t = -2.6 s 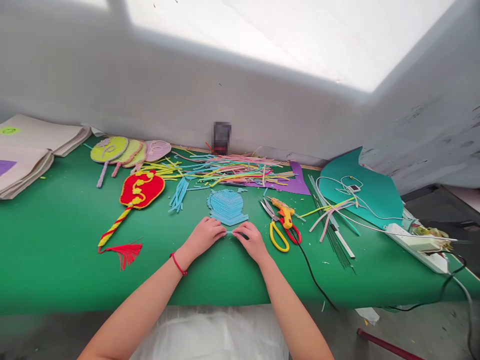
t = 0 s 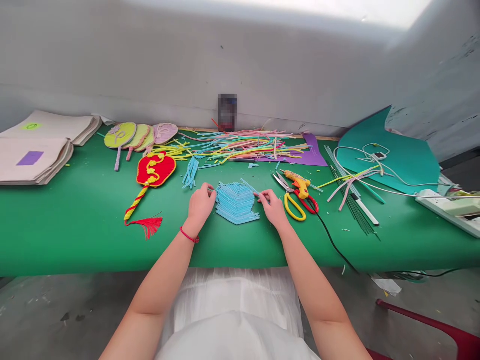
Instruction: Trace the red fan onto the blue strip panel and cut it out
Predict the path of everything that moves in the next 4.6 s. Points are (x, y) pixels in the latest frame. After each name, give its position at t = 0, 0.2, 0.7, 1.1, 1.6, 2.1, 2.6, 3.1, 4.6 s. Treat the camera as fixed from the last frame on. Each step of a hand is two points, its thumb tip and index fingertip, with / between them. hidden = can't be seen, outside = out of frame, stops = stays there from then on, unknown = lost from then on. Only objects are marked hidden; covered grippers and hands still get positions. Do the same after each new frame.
bent light blue pipe cleaner: (257, 193) (255, 191) (240, 216) (237, 225) (237, 226) (237, 226) (236, 222) stops
left hand: (213, 192)/(214, 190) (212, 191)/(213, 188) (207, 203)/(212, 197) (214, 220)/(218, 206) (219, 226)/(222, 215) (220, 229)/(225, 219) (214, 213)/(216, 207) (212, 217)/(212, 223) (218, 207)/(218, 204)
right hand: (260, 194)/(260, 198) (257, 193)/(258, 197) (244, 215)/(246, 221) (239, 225)/(241, 232) (239, 227)/(242, 233) (239, 226)/(242, 232) (242, 224)/(242, 230) (243, 223)/(243, 227) (245, 222)/(242, 223)

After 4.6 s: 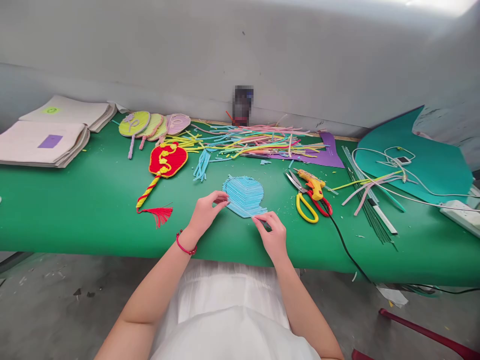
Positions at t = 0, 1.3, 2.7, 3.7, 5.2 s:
left hand: (229, 202)/(229, 199) (226, 203)/(228, 204) (194, 184)/(199, 193) (236, 231)/(245, 219) (240, 234)/(241, 213)

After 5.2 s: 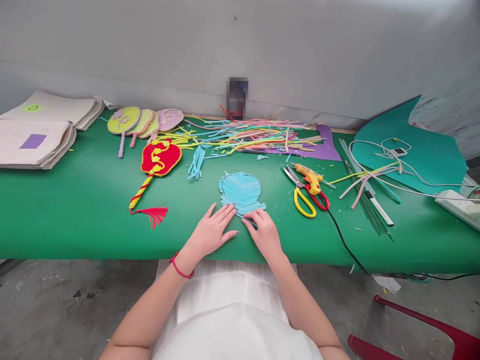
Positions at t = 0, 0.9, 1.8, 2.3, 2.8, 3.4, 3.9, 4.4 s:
left hand: (238, 232)/(238, 210) (237, 232)/(240, 213) (237, 231)/(241, 214) (237, 232)/(241, 214) (237, 232)/(242, 214) (237, 232)/(242, 214) (238, 233)/(243, 214) (247, 237)/(249, 215)
right hand: (245, 219)/(244, 220) (246, 217)/(244, 218) (244, 213)/(242, 216) (257, 211)/(255, 214) (261, 210)/(256, 210) (311, 180)/(315, 188) (312, 181)/(311, 186) unknown

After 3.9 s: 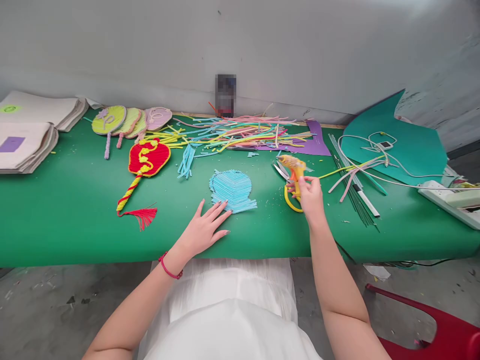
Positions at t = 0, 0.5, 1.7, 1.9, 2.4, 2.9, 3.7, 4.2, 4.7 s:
light blue pipe-cleaner panel: (232, 190) (232, 190) (232, 190) (232, 190) (234, 188) (236, 189) (240, 186) (238, 190) (211, 164)
orange hot glue gun: (294, 169) hidden (257, 191) (263, 181) (266, 170) (266, 168) (271, 167) (268, 168) (268, 171)
left hand: (228, 231)/(233, 212) (238, 234)/(240, 212) (229, 222)/(233, 209) (203, 195)/(205, 190) (216, 177)/(215, 173) (230, 180)/(229, 182) (234, 186)/(239, 180) (236, 188)/(244, 189) (210, 164)/(220, 163)

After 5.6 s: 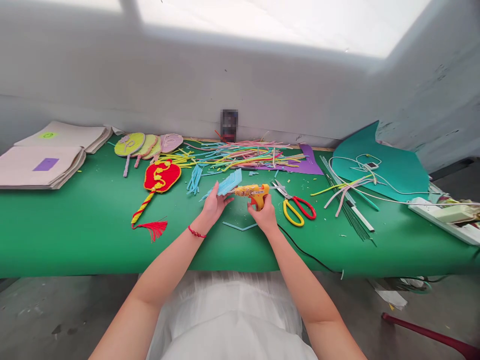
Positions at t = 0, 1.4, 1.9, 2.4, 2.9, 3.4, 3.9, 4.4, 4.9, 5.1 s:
orange hot glue gun: (253, 193) (256, 192) (258, 192) (259, 191) (258, 191) (259, 190) (263, 188) (266, 188) stops
right hand: (247, 204)/(258, 200) (251, 203)/(259, 199) (253, 202)/(261, 198) (254, 202)/(263, 198) (253, 203)/(261, 199) (254, 202)/(262, 199) (257, 200)/(266, 197) (260, 200)/(268, 196) stops

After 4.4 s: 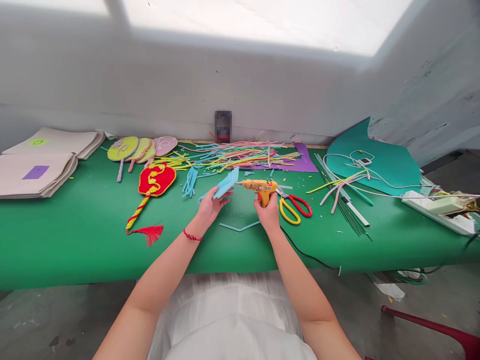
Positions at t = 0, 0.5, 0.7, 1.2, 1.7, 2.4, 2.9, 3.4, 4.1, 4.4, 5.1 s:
light blue pipe-cleaner panel: (226, 183) (227, 183) (228, 183) (228, 183) (229, 185) (230, 185) (231, 185) (232, 185) stops
orange hot glue gun: (261, 188) (263, 187) (264, 187) (265, 186) (266, 186) (267, 185) (268, 185) (269, 185) (270, 185) (270, 185) (281, 187)
left hand: (219, 186)/(228, 185) (220, 188)/(228, 186) (220, 188)/(228, 187) (220, 188)/(229, 187) (222, 188)/(230, 188) (222, 189)/(231, 188) (223, 189)/(231, 189) (223, 190)/(231, 189) (224, 190)/(233, 190) stops
right hand: (255, 200)/(263, 196) (257, 199)/(265, 195) (258, 199)/(265, 195) (259, 198)/(266, 195) (259, 199)/(266, 195) (261, 198)/(267, 195) (262, 198)/(268, 195) (262, 197)/(268, 194) (264, 197)/(270, 193) (265, 196)/(270, 193) (272, 196)/(282, 196)

